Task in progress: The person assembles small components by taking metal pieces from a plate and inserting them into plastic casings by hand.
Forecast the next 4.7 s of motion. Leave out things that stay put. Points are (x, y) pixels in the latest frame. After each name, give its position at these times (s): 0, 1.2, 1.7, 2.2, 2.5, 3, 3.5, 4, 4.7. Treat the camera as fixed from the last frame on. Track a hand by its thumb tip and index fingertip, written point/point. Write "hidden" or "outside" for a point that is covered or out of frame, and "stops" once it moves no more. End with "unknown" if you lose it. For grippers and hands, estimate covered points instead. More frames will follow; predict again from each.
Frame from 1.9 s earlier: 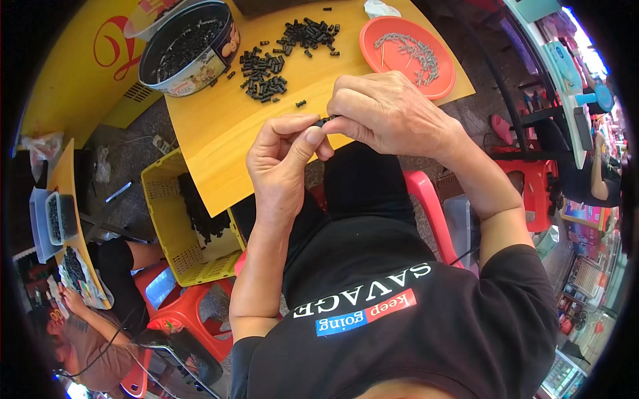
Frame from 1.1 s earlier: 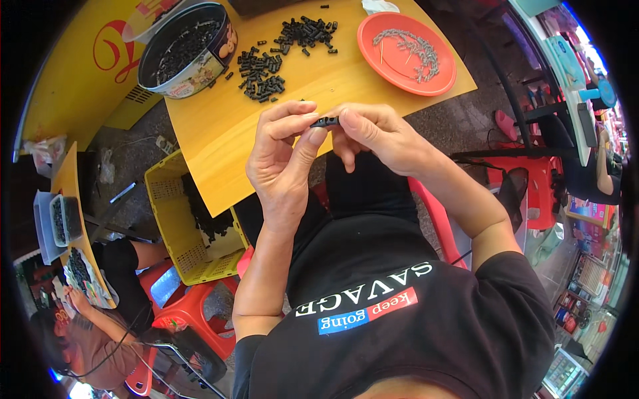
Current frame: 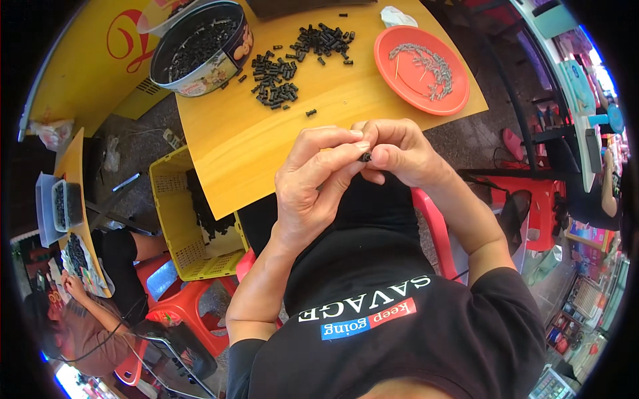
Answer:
black plastic casing: hidden (309, 68) (321, 112) (335, 130) (346, 132) (343, 130) (333, 119) (336, 123) (328, 119)
small metal spring: hidden hidden hidden hidden hidden hidden (376, 89) (340, 118) hidden
left hand: (357, 161)/(364, 147) (178, 194)/(165, 184) (307, 129)/(305, 110) (331, 139)/(330, 128) (340, 139)/(341, 130) (339, 137)/(339, 128) (331, 126)/(330, 117) (335, 130)/(334, 120) (328, 127)/(327, 118)
right hand: (376, 149)/(362, 156) (315, 67)/(316, 60) (331, 114)/(326, 105) (351, 135)/(347, 126) (390, 103)/(389, 96) (423, 66)/(423, 61) (385, 95)/(386, 88) (346, 118)/(344, 112) (323, 60)/(328, 53)

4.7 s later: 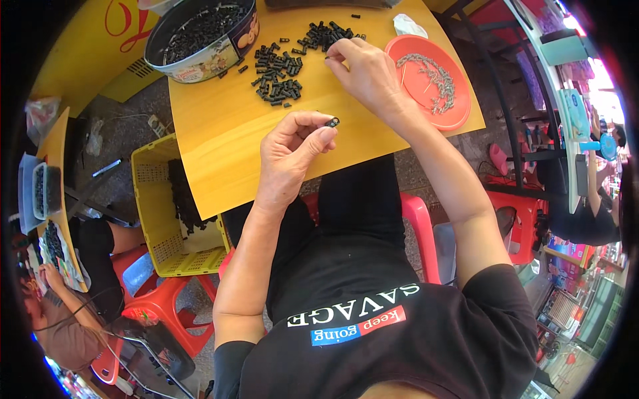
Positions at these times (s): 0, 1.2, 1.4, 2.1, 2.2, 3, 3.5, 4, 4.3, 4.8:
black plastic casing: (332, 123) (326, 117) (329, 118) (338, 128) (341, 131) (352, 141) (345, 155) (185, 158) hidden hidden
small black plastic plunger: (327, 57) (331, 112) (332, 114) (348, 123) (353, 128) (358, 141) hidden hidden hidden hidden
left hand: (331, 131)/(330, 121) (327, 123)/(325, 114) (328, 125)/(326, 115) (334, 135)/(335, 125) (336, 138)/(336, 125) (348, 150)/(349, 137) (339, 163)/(344, 147) (188, 166)/(184, 156) (158, 193)/(145, 183) (234, 151)/(232, 133)
right hand: (329, 59)/(335, 53) (340, 112)/(335, 103) (341, 115)/(339, 108) (368, 112)/(351, 118) (365, 120)/(346, 141) (369, 128)/(354, 160) (357, 143)/(354, 166) (329, 84)/(326, 78) (326, 47)/(322, 43) (315, 60)/(313, 56)

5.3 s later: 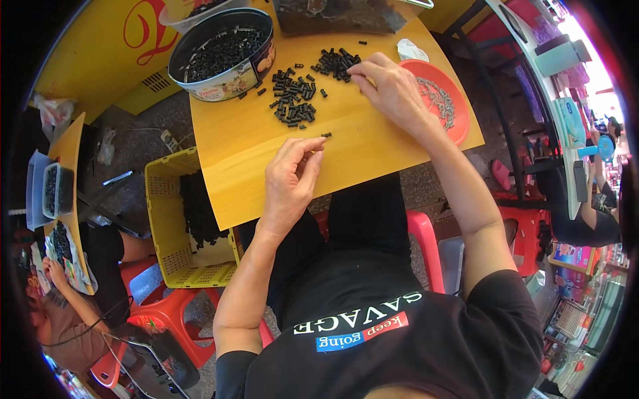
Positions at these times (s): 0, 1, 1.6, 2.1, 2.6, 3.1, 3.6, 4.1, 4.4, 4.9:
black plastic casing: hidden hidden (337, 85) (336, 96) (336, 134) (348, 152) (361, 156) (350, 153) (346, 148) (343, 141)
small metal spring: hidden hidden hidden hidden hidden hidden hidden hidden (402, 88) (345, 136)
left hand: (320, 155)/(322, 143) (324, 157)/(326, 148) (323, 157)/(326, 148) (320, 154)/(323, 145) (332, 150)/(331, 134) (343, 159)/(343, 147) (357, 162)/(358, 155) (347, 159)/(347, 151) (341, 155)/(342, 146) (340, 147)/(340, 139)
right hand: (357, 76)/(355, 71) (356, 77)/(351, 70) (345, 83)/(345, 76) (342, 100)/(344, 89) (349, 141)/(340, 133) (361, 155)/(356, 148) (403, 128)/(403, 121) (420, 97)/(419, 91) (414, 94)/(415, 90) (352, 134)/(345, 129)

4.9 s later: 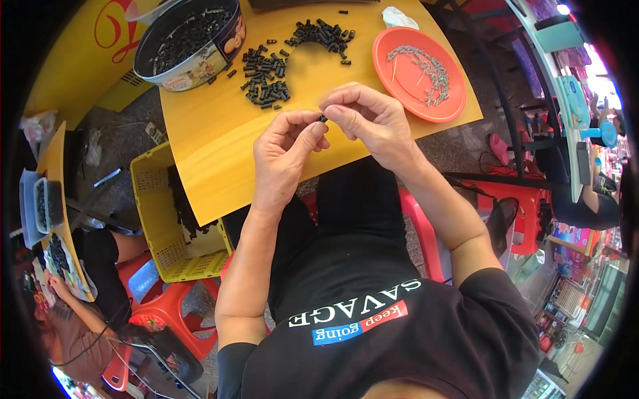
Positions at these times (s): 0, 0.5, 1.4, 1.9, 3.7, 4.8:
black plastic casing: (323, 119) (317, 114) (313, 111) (317, 114) (334, 152) hidden
small black plastic plunger: (299, 68) (299, 68) (319, 82) (320, 109) hidden hidden
left hand: (319, 126)/(320, 117) (315, 123)/(313, 114) (311, 120)/(310, 112) (315, 122)/(312, 112) (332, 161)/(331, 144) (167, 186)/(155, 171)
right hand: (332, 111)/(324, 106) (327, 122)/(322, 100) (328, 82)/(323, 80) (330, 105)/(321, 101) (345, 143)/(342, 158) (321, 55)/(307, 47)

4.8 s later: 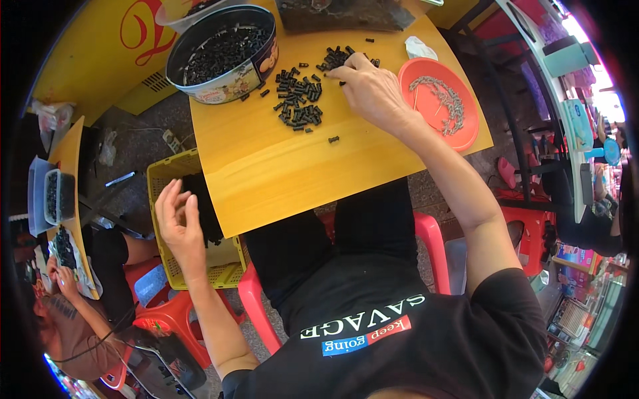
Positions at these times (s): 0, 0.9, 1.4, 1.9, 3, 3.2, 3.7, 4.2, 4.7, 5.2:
black plastic casing: hidden (322, 73) (333, 139) (351, 150) stops
left hand: (191, 197)/(179, 181) (320, 155)/(324, 141) (331, 152)/(329, 138) (347, 159)/(347, 147) stops
right hand: (348, 82)/(335, 73) (330, 77)/(329, 68) (345, 142)/(338, 135) (362, 152)/(360, 150) (437, 99)/(435, 93) (440, 97)/(438, 91) (441, 94)/(441, 88) (429, 95)/(429, 90) (435, 93)/(428, 86) (444, 92)/(441, 83)

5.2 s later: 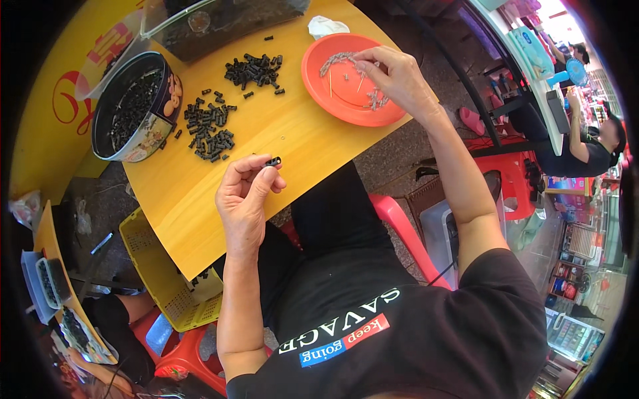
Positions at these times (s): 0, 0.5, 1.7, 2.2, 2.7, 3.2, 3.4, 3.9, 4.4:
black plastic casing: (273, 162) hidden (313, 121) (346, 81) (341, 81) (276, 100) (278, 94) hidden hidden
right hand: (363, 63)/(359, 54) (352, 78)/(352, 72) (353, 56)/(357, 75) (357, 65)/(351, 75) (361, 72)/(349, 71) (365, 70)/(355, 68) (360, 71)/(351, 71) (359, 65)/(347, 64) (365, 66)/(353, 63)

